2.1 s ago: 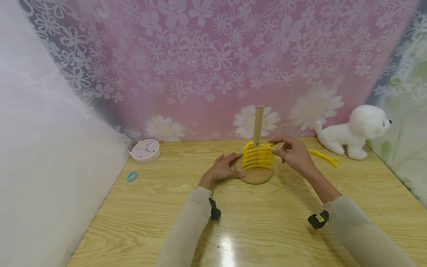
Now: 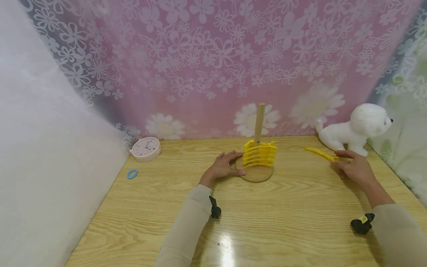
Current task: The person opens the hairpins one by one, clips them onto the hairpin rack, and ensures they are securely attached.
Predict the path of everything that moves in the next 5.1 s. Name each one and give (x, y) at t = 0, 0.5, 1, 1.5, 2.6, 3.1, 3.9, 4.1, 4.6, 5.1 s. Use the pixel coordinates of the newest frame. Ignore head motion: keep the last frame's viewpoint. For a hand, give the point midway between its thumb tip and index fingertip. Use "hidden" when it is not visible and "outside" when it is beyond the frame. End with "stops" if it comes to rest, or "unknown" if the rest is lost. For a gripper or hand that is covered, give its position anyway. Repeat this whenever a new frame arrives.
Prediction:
yellow hairpin: (323, 154) (322, 154) (321, 156) (310, 149) (279, 137) (263, 141) stops
right hand: (335, 157) (336, 159) (336, 156) (326, 150) (297, 137) (282, 139) (278, 141) stops

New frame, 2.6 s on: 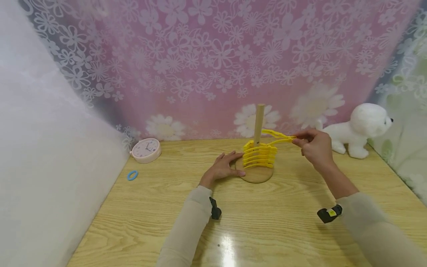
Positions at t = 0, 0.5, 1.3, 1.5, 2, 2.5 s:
yellow hairpin: (279, 137) (263, 141) stops
right hand: (297, 137) (282, 140) (278, 142) stops

